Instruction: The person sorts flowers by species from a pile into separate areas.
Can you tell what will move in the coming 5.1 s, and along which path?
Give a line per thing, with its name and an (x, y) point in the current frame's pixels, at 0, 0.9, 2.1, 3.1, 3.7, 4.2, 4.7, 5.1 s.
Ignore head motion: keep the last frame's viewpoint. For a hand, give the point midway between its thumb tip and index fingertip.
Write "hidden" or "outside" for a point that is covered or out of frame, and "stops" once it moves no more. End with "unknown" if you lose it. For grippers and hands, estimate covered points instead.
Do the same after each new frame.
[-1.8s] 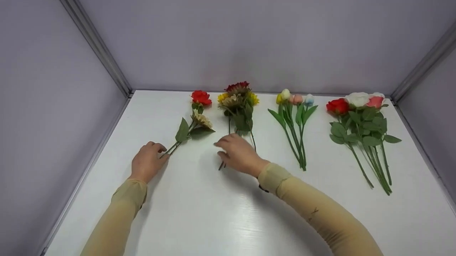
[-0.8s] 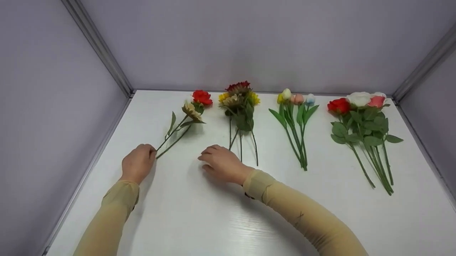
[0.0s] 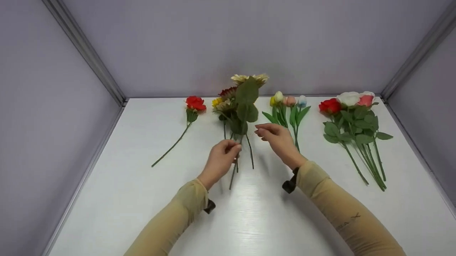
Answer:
cream chrysanthemum with leafy stem: (245, 111) (270, 110) (219, 108) (215, 115) stops
red rose with long stem: (190, 123) (190, 123) (190, 123) (190, 123) (190, 123) (190, 123) (189, 123) (174, 124)
left hand: (241, 145) (265, 155) (225, 144) (223, 142) (221, 143) (188, 140) (164, 153) (151, 156)
right hand: (257, 128) (265, 128) (248, 136) (242, 147) (241, 149) (237, 150) (207, 159) (210, 160)

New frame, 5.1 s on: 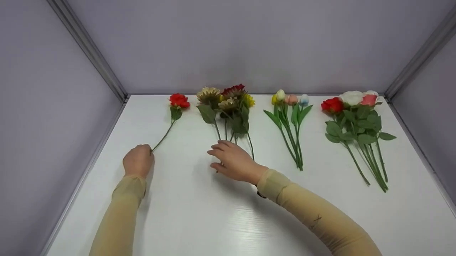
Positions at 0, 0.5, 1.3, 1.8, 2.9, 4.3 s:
red rose with long stem: (174, 121) (164, 118) (240, 101) (284, 113) (321, 115) (368, 124)
left hand: (151, 153) (156, 149) (234, 138) (272, 156) (302, 173) unknown
right hand: (210, 158) (215, 156) (257, 126) (278, 131) (315, 132) (364, 135)

